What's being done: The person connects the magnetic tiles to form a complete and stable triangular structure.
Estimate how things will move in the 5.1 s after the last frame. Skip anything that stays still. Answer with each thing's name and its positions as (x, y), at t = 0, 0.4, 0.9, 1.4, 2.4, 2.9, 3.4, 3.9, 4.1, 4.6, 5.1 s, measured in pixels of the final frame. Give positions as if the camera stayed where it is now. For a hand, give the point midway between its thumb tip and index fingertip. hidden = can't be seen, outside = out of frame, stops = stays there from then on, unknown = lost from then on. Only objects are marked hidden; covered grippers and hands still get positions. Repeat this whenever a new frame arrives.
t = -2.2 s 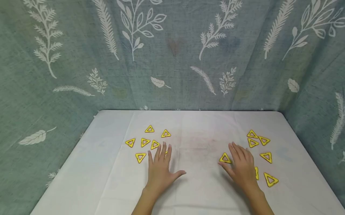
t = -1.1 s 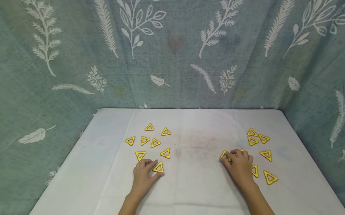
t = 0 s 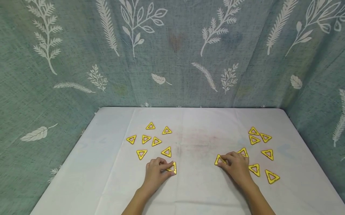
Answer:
yellow and red triangular magnetic tile: (172, 168) (182, 167) (193, 167) (199, 163) (201, 160) stops
yellow and red triangular magnetic tile: (219, 160) (217, 161) (214, 163) (209, 163) (210, 160) stops
yellow and red triangular magnetic tile: (243, 153) (243, 153) (243, 153) (243, 153) (243, 153) (243, 153) (242, 151) (234, 154) (233, 154) (227, 155) (220, 157)
left hand: (168, 167) (178, 167) (188, 165) (194, 162) (197, 159) (196, 158) stops
right hand: (212, 159) (210, 161) (207, 163) (203, 163) (202, 159) (222, 150) (238, 152) (230, 154) (228, 155) (222, 155) (215, 157)

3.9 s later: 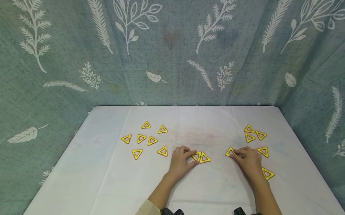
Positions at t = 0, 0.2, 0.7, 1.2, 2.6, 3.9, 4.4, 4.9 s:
yellow and red triangular magnetic tile: (230, 152) (229, 153) (224, 154) (216, 156) (211, 159) (204, 150) stops
yellow and red triangular magnetic tile: (251, 167) (251, 167) (251, 167) (251, 167) (251, 167) (247, 165) (244, 165) (231, 165)
right hand: (226, 152) (224, 153) (219, 153) (211, 156) (206, 158) (240, 165) (238, 164) (225, 165)

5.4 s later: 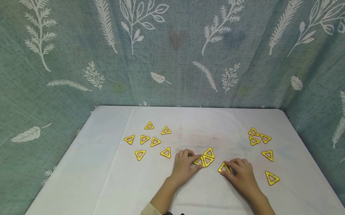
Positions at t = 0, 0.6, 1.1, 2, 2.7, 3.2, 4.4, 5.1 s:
yellow and red triangular magnetic tile: (199, 162) (200, 163) (201, 164) (201, 164) (202, 167) (201, 170) (200, 175) (199, 175)
yellow and red triangular magnetic tile: (207, 161) (207, 161) (208, 163) (208, 163) (208, 164) (208, 165) (204, 168) (204, 168)
yellow and red triangular magnetic tile: (209, 153) (209, 154) (209, 154) (209, 154) (206, 154) (205, 157) (202, 159) (203, 162)
yellow and red triangular magnetic tile: (224, 168) (218, 167) (216, 166) (215, 166) (216, 166) (215, 167) (212, 167) (211, 166)
right hand: (215, 168) (209, 166) (208, 166) (208, 166) (209, 165) (208, 167) (208, 168) (204, 167)

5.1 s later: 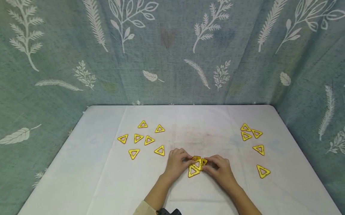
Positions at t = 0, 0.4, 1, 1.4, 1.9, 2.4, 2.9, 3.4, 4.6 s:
yellow and red triangular magnetic tile: (193, 172) (195, 173) (202, 173) (203, 173) (207, 172) (209, 172) (210, 168) stops
yellow and red triangular magnetic tile: (197, 165) (197, 166) (201, 164) (202, 165) (203, 168) stops
yellow and red triangular magnetic tile: (197, 158) (198, 161) (198, 160) (198, 161) (198, 165) (199, 167) stops
left hand: (188, 160) (189, 162) (191, 162) (191, 163) (191, 162) (193, 165) stops

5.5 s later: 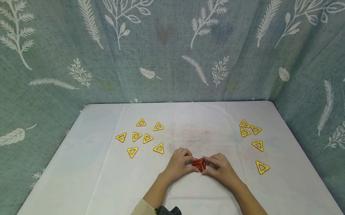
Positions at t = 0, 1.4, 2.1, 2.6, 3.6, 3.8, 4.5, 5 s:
yellow and red triangular magnetic tile: (204, 164) (200, 159) (198, 152) (197, 142) (197, 126) (196, 124) (195, 120) (195, 120)
yellow and red triangular magnetic tile: (199, 165) (199, 159) (197, 151) (196, 142) (195, 126) (195, 124) (194, 120) (195, 119)
left hand: (192, 165) (189, 161) (187, 154) (187, 143) (186, 127) (185, 126) (183, 121) (182, 130)
right hand: (196, 165) (196, 162) (194, 155) (194, 144) (193, 128) (193, 125) (193, 122) (192, 128)

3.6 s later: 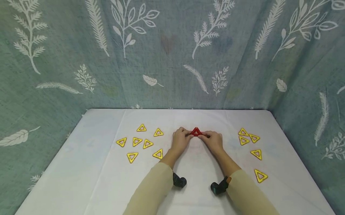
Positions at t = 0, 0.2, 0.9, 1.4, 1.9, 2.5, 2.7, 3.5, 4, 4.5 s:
left hand: (186, 133) (186, 132) (184, 127) (182, 136) (182, 148) (178, 161) (174, 167) (152, 168) (149, 162) (149, 158)
right hand: (193, 134) (193, 132) (193, 128) (193, 134) (193, 141) (197, 154) (199, 160) (225, 176) (244, 181) (260, 176)

